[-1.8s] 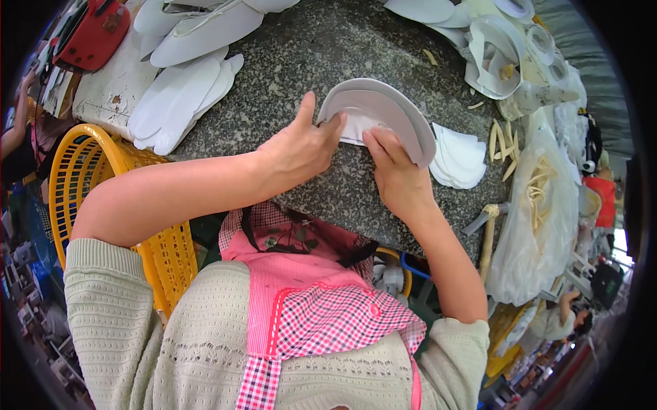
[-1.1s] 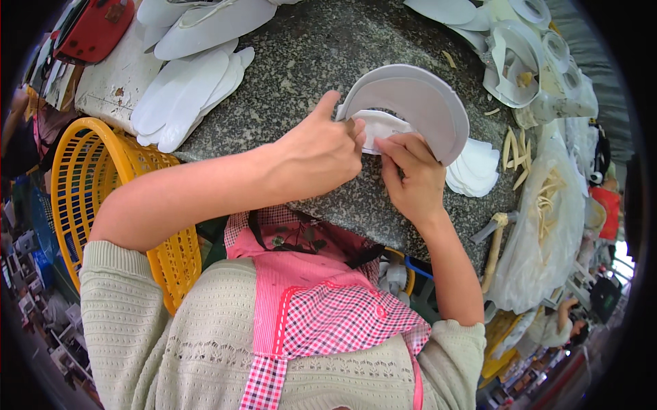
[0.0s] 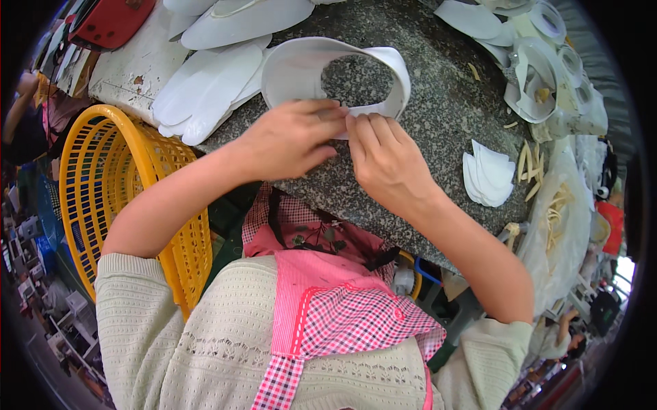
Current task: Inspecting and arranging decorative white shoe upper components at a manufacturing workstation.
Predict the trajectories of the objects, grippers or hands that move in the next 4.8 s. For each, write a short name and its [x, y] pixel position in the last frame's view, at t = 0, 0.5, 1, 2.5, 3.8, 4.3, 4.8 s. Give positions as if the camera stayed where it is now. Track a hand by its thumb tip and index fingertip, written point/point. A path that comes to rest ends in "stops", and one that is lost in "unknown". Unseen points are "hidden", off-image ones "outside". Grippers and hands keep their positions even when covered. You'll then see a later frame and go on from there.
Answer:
white shoe upper with rhinestone bow: [334, 80] [344, 95] [340, 99] [338, 102] [380, 99] [377, 102] [367, 104]
left hand: [324, 144]/[343, 120] [327, 140]/[339, 122] [336, 134]/[340, 120] [275, 151]/[294, 144] [347, 155]/[365, 134] [348, 153]/[362, 137] [358, 133]/[363, 114]
right hand: [371, 154]/[369, 133] [370, 151]/[368, 134] [352, 137]/[358, 122] [375, 149]/[359, 135] [388, 149]/[389, 127] [419, 144]/[422, 126] [372, 184]/[370, 153]

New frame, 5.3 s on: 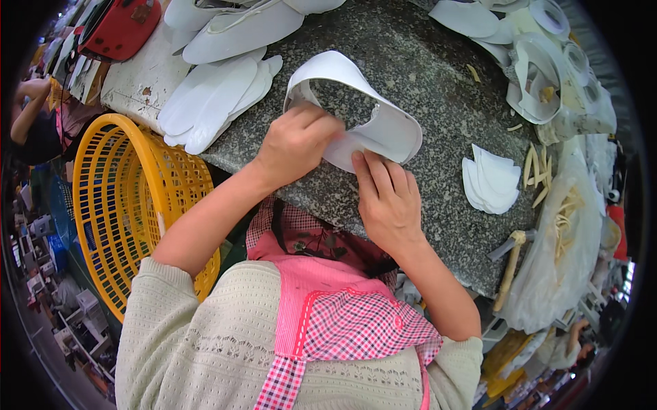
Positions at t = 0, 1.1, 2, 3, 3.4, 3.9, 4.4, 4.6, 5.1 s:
white shoe upper with rhinestone bow: [354, 113] [359, 108] [371, 104] [391, 110] [419, 176] [468, 313] hidden hidden hidden
left hand: [329, 134]/[337, 123] [311, 162]/[337, 136] [384, 178]/[397, 141] [333, 158]/[379, 160] [391, 131]/[402, 114] [352, 20]/[365, 2] outside outside [324, 8]/[309, 1]
right hand: [369, 191]/[363, 156] [355, 174]/[349, 149] [444, 167]/[444, 146] [411, 93]/[430, 60] [462, 221]/[443, 170] [485, 325]/[485, 308] [452, 332]/[454, 327] [452, 314]/[453, 307] [415, 60]/[420, 26]

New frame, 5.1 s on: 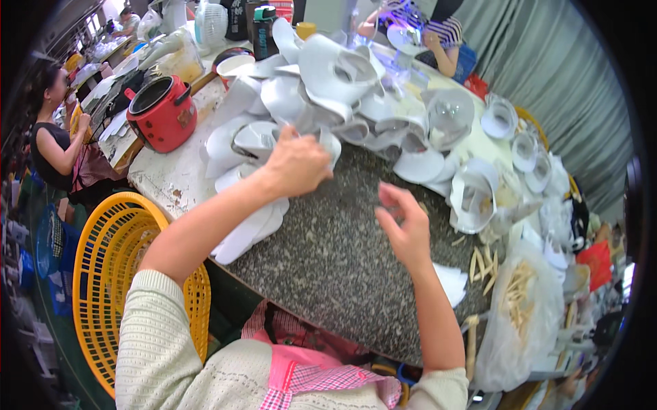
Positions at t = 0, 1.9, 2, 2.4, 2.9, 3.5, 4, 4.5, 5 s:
white shoe upper with loose lining: hidden [88, 107] [226, 118] [353, 203] [373, 271] stops
thin white crescent toe stiffener: hidden hidden hidden hidden hidden [431, 280] [449, 287] [449, 301] [438, 284]
left hand: [328, 174]/[319, 167] [59, 138]/[73, 87] [212, 119]/[217, 109] [366, 263]/[371, 217] [344, 297]/[349, 275] [413, 288]/[427, 278] [435, 294]/[450, 277] [459, 295]/[469, 293] [442, 269]/[451, 266]
right hand: [380, 214]/[384, 190] [404, 102]/[400, 103] [384, 129]/[390, 115] [400, 233]/[398, 217] [394, 283]/[392, 282] [435, 272]/[441, 265] [464, 288]/[471, 276] [467, 291]/[484, 275] [469, 289]/[483, 279]

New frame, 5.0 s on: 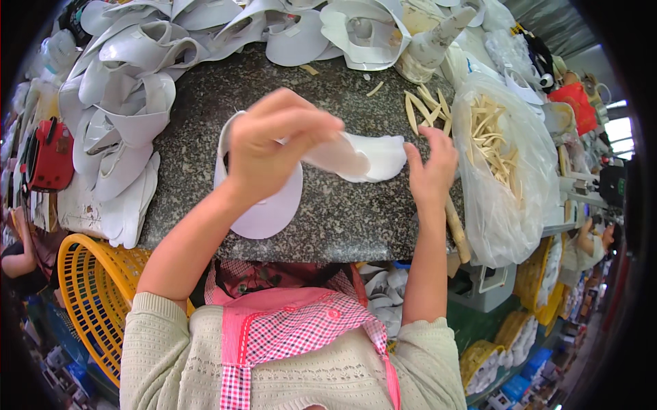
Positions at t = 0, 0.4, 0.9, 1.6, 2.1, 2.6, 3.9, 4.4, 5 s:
white shoe upper with loose lining: [257, 190] [257, 190] [257, 190] [257, 190] [257, 190] [257, 190] [269, 205] [279, 210] [266, 150]
thin white crescent toe stiffener: [335, 155] [349, 137] [337, 148] [262, 235] [267, 209] [271, 209] [304, 237] hidden hidden
left hand: [325, 132]/[334, 122] [339, 157]/[340, 148] [328, 177]/[329, 170] [231, 236]/[226, 211] [239, 215]/[229, 189] [244, 212]/[234, 189] [195, 234]/[154, 187] [241, 184]/[243, 164] [258, 198]/[225, 148]
right hand: [410, 145]/[425, 127] [363, 172]/[368, 153] [381, 167]/[384, 163] [301, 240]/[306, 241] [288, 205]/[301, 205] [290, 201]/[301, 197] [328, 195]/[327, 168] [318, 187]/[310, 175] [296, 152]/[283, 131]

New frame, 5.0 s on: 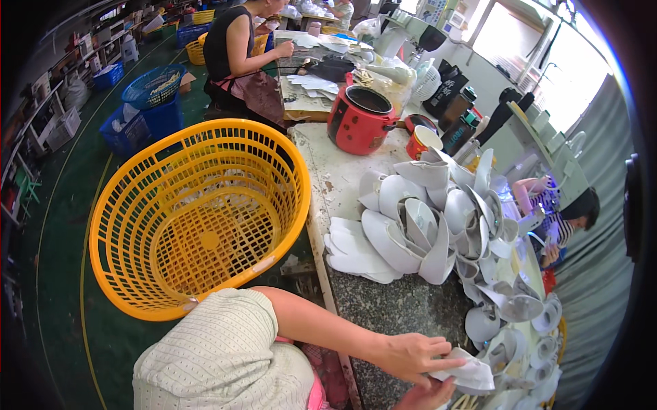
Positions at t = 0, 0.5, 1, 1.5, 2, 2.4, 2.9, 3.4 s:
white shoe upper with loose lining: [462, 371] [451, 373] [445, 373] [451, 381] [455, 388] [452, 363] [421, 371] [419, 369]
left hand: [431, 374]/[467, 361] [419, 384]/[454, 366] [415, 383]/[435, 384] [434, 368]/[452, 360] [443, 353]/[448, 348] [427, 352]/[428, 350] [393, 377]/[399, 368] [422, 359]/[412, 355]
right hand: [448, 375]/[451, 361] [455, 405]/[462, 382] [450, 400]/[455, 382] [442, 378]/[451, 372] [437, 375]/[446, 370] [416, 389]/[424, 383] [371, 384]/[385, 375] [375, 384]/[396, 375]

